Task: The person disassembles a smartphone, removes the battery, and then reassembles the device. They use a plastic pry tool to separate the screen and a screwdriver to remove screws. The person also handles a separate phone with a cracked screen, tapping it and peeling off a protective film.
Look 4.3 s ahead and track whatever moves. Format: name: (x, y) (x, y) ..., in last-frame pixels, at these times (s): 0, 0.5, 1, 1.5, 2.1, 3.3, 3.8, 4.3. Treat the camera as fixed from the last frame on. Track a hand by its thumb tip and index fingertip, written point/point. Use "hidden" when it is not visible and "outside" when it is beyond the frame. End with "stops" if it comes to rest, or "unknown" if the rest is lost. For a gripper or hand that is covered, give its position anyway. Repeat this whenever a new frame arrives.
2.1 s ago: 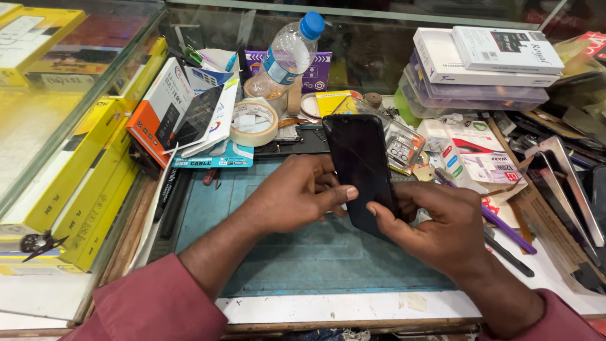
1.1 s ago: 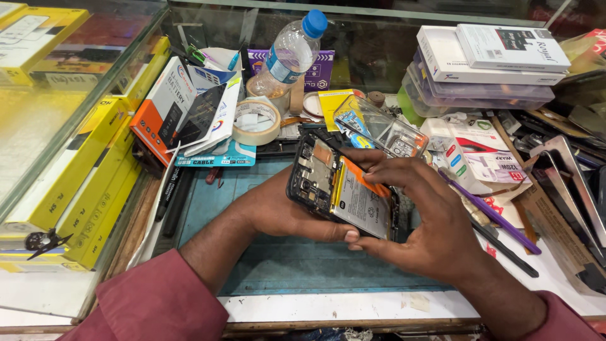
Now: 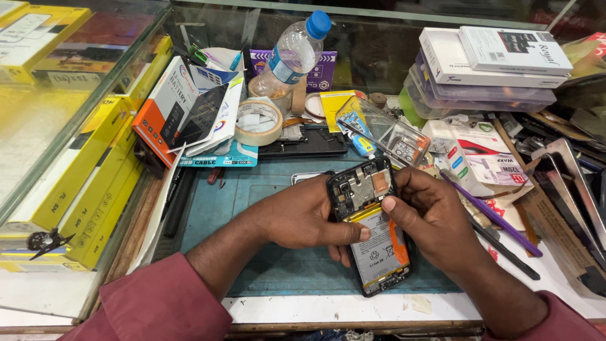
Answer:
left hand: (365, 235)/(371, 221) (366, 235)/(371, 223) (367, 231)/(371, 218) (370, 235)/(368, 227) (367, 240)/(349, 237) (369, 244)/(344, 230) (362, 240)/(333, 231) (365, 238)/(360, 223)
right hand: (387, 202)/(386, 198) (385, 201)/(382, 199) (382, 204)/(396, 188) (384, 203)/(385, 192) (387, 200)/(386, 193) (391, 200)/(387, 196) (393, 197)/(389, 194) (383, 198)/(388, 188)

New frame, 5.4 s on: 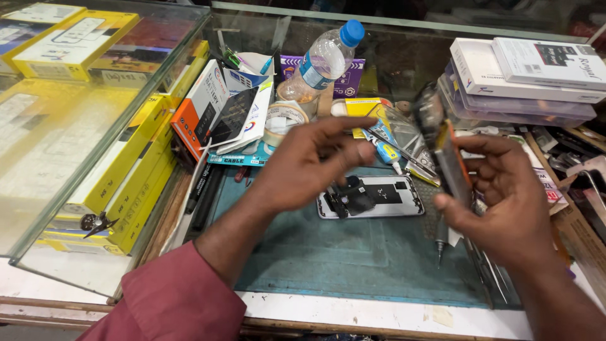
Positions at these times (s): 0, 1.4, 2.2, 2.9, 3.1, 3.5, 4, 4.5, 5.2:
opened smartphone with exposed battery: (448, 161) (352, 261) stops
silver phone back cover: (370, 197) (370, 197) (370, 197) (373, 204) (373, 205) (373, 210) (368, 209) (379, 211) (379, 211)
black plastic motherboard cover: (348, 200) (353, 194) (355, 194) (353, 197) (353, 197) (356, 189) (360, 178) (366, 197) (391, 184)
left hand: (365, 153)/(372, 127) (359, 215)/(346, 180) (355, 214)/(347, 178) (358, 221)/(342, 193) (355, 220)/(344, 190) (360, 211)/(359, 165) (359, 198)/(365, 150) (363, 219)/(379, 156) (333, 217)/(317, 203)
right hand: (435, 202)/(460, 144) (382, 297)/(360, 250) (381, 262)/(373, 233) (414, 202)/(407, 193) (412, 204)/(405, 193) (409, 210)/(400, 195) (402, 215)/(396, 200) (391, 224)/(384, 193) (417, 196)/(412, 175)

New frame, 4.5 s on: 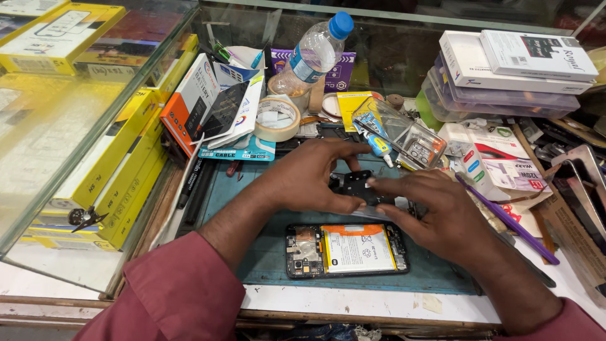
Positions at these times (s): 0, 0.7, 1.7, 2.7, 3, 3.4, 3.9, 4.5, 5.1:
black plastic motherboard cover: (358, 187) (381, 173) (396, 162) stops
small black speaker module: hidden (329, 180) (328, 176) (359, 194) (376, 201) (376, 203) (372, 200) stops
small round fingerprint sensor: hidden hidden hidden hidden hidden hidden (332, 179) (330, 182) (381, 191)
left hand: (355, 209)/(371, 146) (325, 208)/(309, 195) (315, 180)/(309, 177) (358, 197)/(359, 193) (360, 208)/(364, 201) (361, 208)/(371, 202) (322, 180)/(318, 177) (320, 186)/(314, 182) (370, 192)/(369, 192)
right hand: (383, 213)/(376, 183) (409, 186)/(403, 165) (421, 178)/(419, 156) (429, 174)/(427, 152) stops

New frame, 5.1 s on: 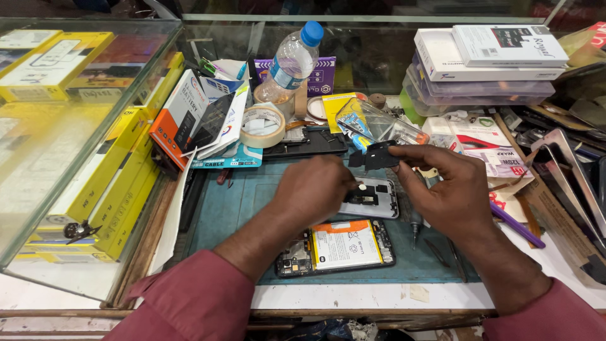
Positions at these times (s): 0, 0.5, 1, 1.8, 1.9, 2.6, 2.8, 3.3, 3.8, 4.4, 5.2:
opened smartphone with exposed battery: (334, 247) (334, 247) (334, 247) (331, 247) (332, 247) (347, 198) (342, 187) (337, 189) (344, 192) (343, 197) (339, 199)
silver phone back cover: (352, 199) (352, 199) (352, 199) (352, 199) (352, 199) (352, 199) (352, 199) (352, 199) (327, 211) (338, 217) (339, 224)
black plastic motherboard cover: (374, 156) (342, 184) (321, 183) (310, 189) (311, 188) hidden hidden hidden hidden hidden hidden
clear plastic phone case: (383, 126) (383, 126) (383, 126) (383, 126) (383, 126) (383, 126) (383, 126) (383, 126) (383, 126) (383, 126) (391, 109)
left hand: (351, 188)/(351, 188) (347, 180)/(344, 159) (322, 208)/(330, 167) (305, 218)/(312, 174) (305, 217)/(311, 172) (291, 172)/(310, 156) (287, 172)/(307, 158) (300, 216)/(306, 165) (303, 215)/(307, 172) (305, 219)/(315, 170) (309, 225)/(324, 173)
right hand: (399, 167)/(396, 146) (363, 196)/(355, 179) (363, 191)/(357, 169) (347, 280)/(330, 224) (350, 278)/(331, 222) (362, 226)/(372, 181) (353, 213)/(370, 176) (345, 212)/(359, 176) (382, 229)/(370, 166) (390, 198)/(391, 162) (431, 135)/(436, 131)

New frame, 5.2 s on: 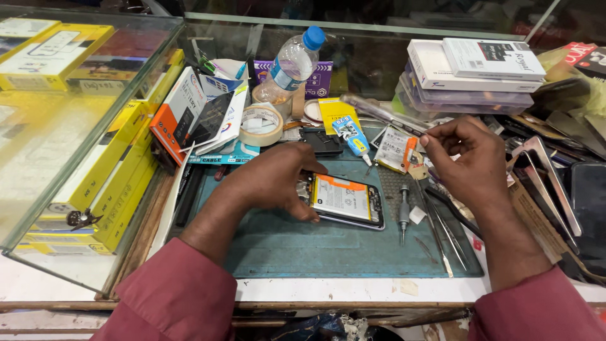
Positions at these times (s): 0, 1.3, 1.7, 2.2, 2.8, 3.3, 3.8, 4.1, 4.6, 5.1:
opened smartphone with exposed battery: (336, 198) (324, 183) (319, 180) (315, 176) stops
silver phone back cover: (340, 219) (330, 202) (329, 198) (324, 196) (329, 191) (323, 194) stops
left hand: (308, 223)/(323, 172) (305, 213)/(303, 165) (300, 214)/(299, 165) (292, 203)/(298, 161) (302, 205)/(305, 153) (313, 163)/(310, 154) (284, 124)/(296, 120) (265, 127)/(276, 120) (313, 204)/(315, 154) (310, 203)/(318, 149)
right hand: (424, 139)/(429, 136) (391, 182)/(387, 173) (376, 199)/(374, 187) (412, 175)/(411, 163) (401, 179)/(403, 165) (424, 172)/(415, 163) (416, 168)/(410, 161) (417, 165)/(408, 156) (400, 179)/(396, 167) (392, 184)/(389, 172)

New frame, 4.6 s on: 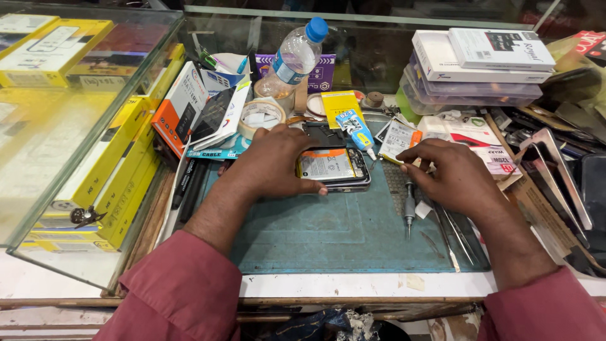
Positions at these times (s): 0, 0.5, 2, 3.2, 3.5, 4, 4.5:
opened smartphone with exposed battery: (319, 166) (321, 166) (334, 160) (356, 164) (361, 158) (360, 159) (357, 164)
left hand: (319, 197)/(321, 146) (316, 195)/(323, 140) (324, 187)/(331, 122) (280, 97)/(336, 133) (322, 165)/(332, 130) (323, 155)/(330, 136) (330, 159)/(345, 124)
right hand: (408, 171)/(403, 159) (400, 177)/(396, 164) (374, 197)/(379, 149) (390, 179)/(389, 165) (397, 174)/(396, 163) (391, 185)/(389, 169) (381, 192)/(382, 172)

